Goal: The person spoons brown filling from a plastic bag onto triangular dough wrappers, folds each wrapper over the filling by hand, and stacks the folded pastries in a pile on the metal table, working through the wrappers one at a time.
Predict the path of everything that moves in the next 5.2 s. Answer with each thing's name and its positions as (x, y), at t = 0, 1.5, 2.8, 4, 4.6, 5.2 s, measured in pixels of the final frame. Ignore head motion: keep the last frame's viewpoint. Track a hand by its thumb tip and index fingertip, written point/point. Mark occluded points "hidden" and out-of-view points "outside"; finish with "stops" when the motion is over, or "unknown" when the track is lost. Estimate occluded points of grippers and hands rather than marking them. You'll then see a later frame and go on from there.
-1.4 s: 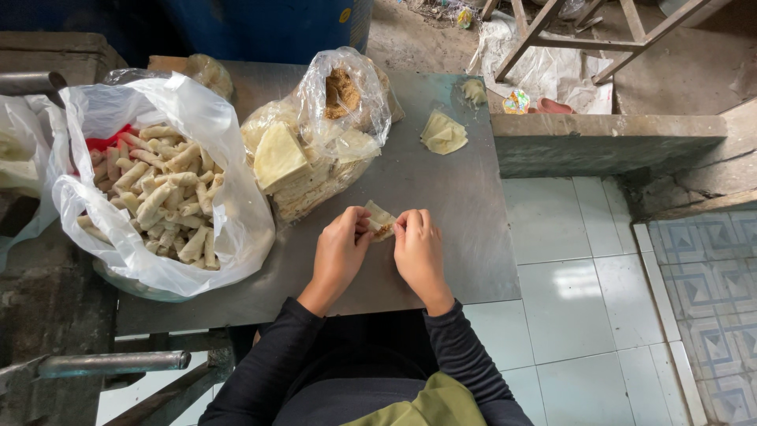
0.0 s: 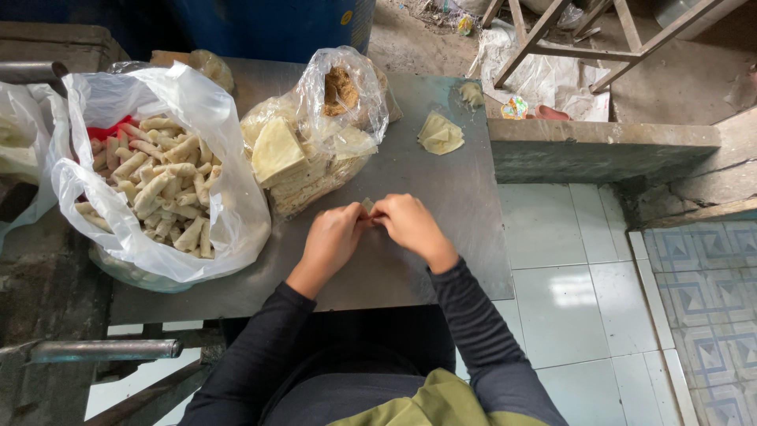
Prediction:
triangular dough wrapper: (440, 135) (440, 135) (426, 151) (379, 220) stops
small spoon: hidden hidden hidden hidden (338, 85) (390, 125)
left hand: (368, 223)/(362, 220) (362, 211)/(361, 210) (300, 191)/(281, 161) (362, 217)/(356, 218) (362, 216)/(358, 208) (360, 219)/(353, 205)
right hand: (375, 219)/(374, 214) (377, 211)/(380, 207) (437, 143)/(433, 144) (401, 171)/(406, 150) (341, 77)/(340, 74) (427, 120)/(415, 121)

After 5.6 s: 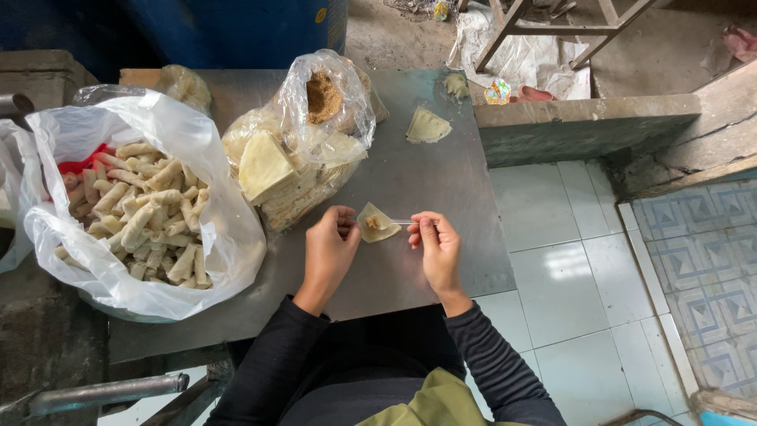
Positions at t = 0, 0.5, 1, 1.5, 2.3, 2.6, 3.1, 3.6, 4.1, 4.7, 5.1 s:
triangular dough wrapper: (376, 224) (377, 224) (378, 224) (379, 224) (372, 219) (371, 214) (372, 215) (372, 214) (372, 214) (375, 195) (372, 186)
small spoon: (393, 222) (394, 239) (363, 113) hidden hidden hidden hidden hidden hidden hidden hidden
left hand: (356, 225)/(351, 213) (356, 222)/(352, 212) (361, 227)/(358, 214) (368, 232)/(364, 219) (364, 237)/(366, 233) (368, 225)/(363, 223) (363, 229)/(360, 227) (368, 223)/(366, 221) (367, 211)/(363, 209) (370, 174)/(361, 175) (369, 190)/(356, 187)
right hand: (424, 220)/(412, 218) (414, 256)/(405, 251) (387, 131)/(385, 116) (399, 231)/(406, 222) (382, 242)/(373, 229) (377, 222)/(376, 218) (380, 227)/(381, 222) (379, 221)/(383, 215) (378, 212)/(381, 210) (389, 162)/(399, 157) (409, 135)/(412, 124)

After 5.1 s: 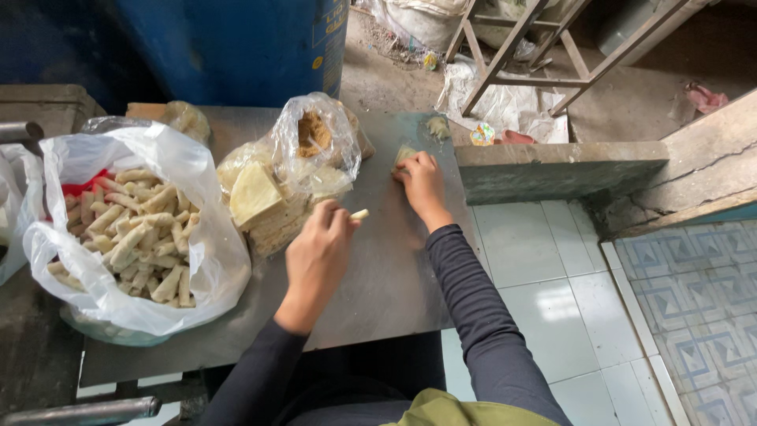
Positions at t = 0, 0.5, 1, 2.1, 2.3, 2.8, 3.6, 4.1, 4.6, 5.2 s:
triangular dough wrapper: hidden (436, 156) (362, 254) (392, 247) (390, 246) (358, 246) (358, 246) (358, 246) (358, 246) (355, 255)
ragged triangular dough wrapper: (406, 156) (436, 155) (364, 254) (427, 230) hidden hidden hidden (417, 252) stops
small spoon: hidden hidden hidden hidden hidden hidden (314, 139) (315, 137) (366, 156) (376, 269)
left hand: (353, 221)/(340, 218) (260, 243)/(230, 223) (346, 251)/(344, 244) (369, 237)/(367, 234) (356, 248)/(356, 245) (357, 248)/(356, 246) (347, 259)/(339, 251) (347, 260)/(340, 249) (343, 261)/(335, 247) (343, 257)/(334, 241)
right hand: (394, 171)/(397, 161) (430, 144)/(430, 146) (364, 249)/(360, 249) (429, 215)/(426, 214) (411, 239)/(412, 236) (431, 230)/(431, 227) (314, 146)/(316, 138) (323, 133)/(316, 132) (400, 158)/(389, 155) (401, 280)/(392, 277)

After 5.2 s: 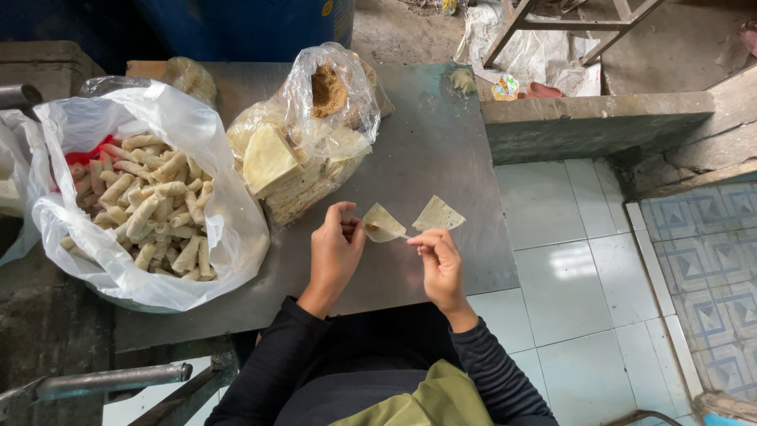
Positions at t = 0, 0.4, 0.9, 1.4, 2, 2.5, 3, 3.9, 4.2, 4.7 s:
small spoon: (396, 234) (407, 240) (353, 110) hidden hidden hidden hidden hidden hidden hidden
left hand: (362, 222)/(352, 206) (362, 223)/(354, 208) (363, 228)/(363, 208) (375, 230)/(370, 216) (368, 241)/(371, 235) (368, 231)/(368, 226) (369, 227)/(367, 224) (370, 212)/(366, 210) (371, 215)/(367, 214) (368, 190)/(365, 188)
right hand: (423, 245)/(413, 243) (433, 260)/(419, 256) (378, 127)/(372, 108) (404, 233)/(408, 224) (401, 225)/(404, 222) (383, 232)/(381, 225) (383, 229)/(388, 220) (384, 208)/(389, 206) (387, 213)/(390, 212) (390, 180)/(401, 175)

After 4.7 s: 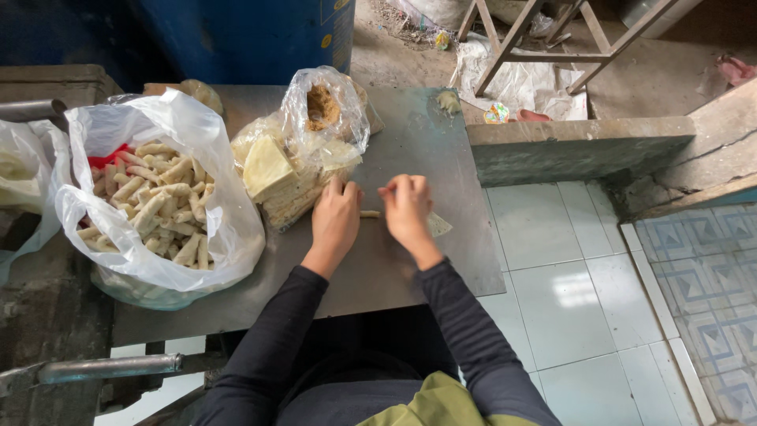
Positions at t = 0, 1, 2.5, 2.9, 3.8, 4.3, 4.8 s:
ragged triangular dough wrapper: (436, 224) (436, 224) (372, 231) stops
small spoon: hidden (331, 125) (384, 239) (402, 243) (386, 240) (397, 226) hidden
left hand: (360, 200)/(356, 198) (327, 220)/(319, 219) (351, 233)/(346, 225) (354, 231)/(353, 224) (354, 239)/(344, 214) (349, 235)/(349, 212) (357, 235)/(359, 209)
right hand: (381, 192)/(391, 187) (328, 133)/(331, 118) (404, 251)/(396, 246) (421, 257)/(415, 251) (411, 252)/(400, 247) (423, 233)/(416, 230) (370, 155)/(375, 134)

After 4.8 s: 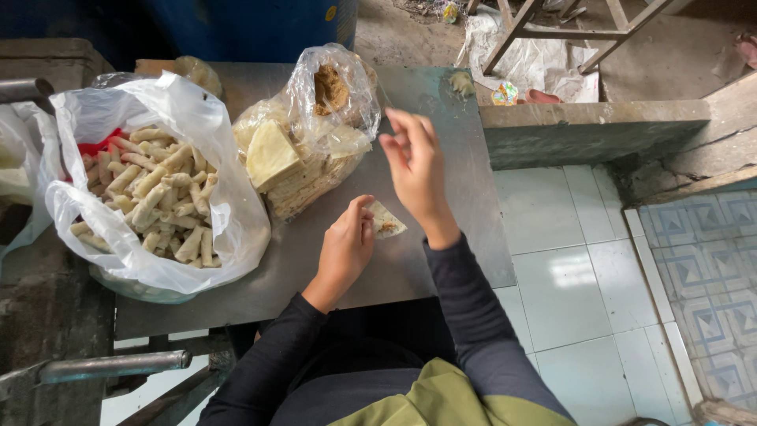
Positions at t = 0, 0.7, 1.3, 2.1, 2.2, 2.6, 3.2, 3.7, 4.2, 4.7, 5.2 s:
ragged triangular dough wrapper: (384, 221) (379, 219) (375, 214) (376, 209) (375, 210) (375, 207) (377, 202) (379, 194) (119, 191) hidden hidden
left hand: (365, 224)/(368, 197) (372, 237)/(368, 230) (374, 227)/(368, 221) (376, 217)/(365, 210) (375, 215)/(369, 207) (375, 210)/(367, 209) (370, 196)/(359, 190) (383, 191)/(369, 191) (148, 216)/(117, 213) (260, 225)/(236, 207) (314, 210)/(276, 173)
right hand: (382, 141)/(388, 118) (390, 228)/(396, 219) (381, 223)/(379, 216) (382, 211)/(388, 207) (383, 209)/(387, 205) (382, 207)/(390, 207) (383, 194)/(390, 190) (401, 173)/(407, 174) (325, 170)/(317, 157) (276, 175)/(268, 161) (270, 155)/(265, 145)

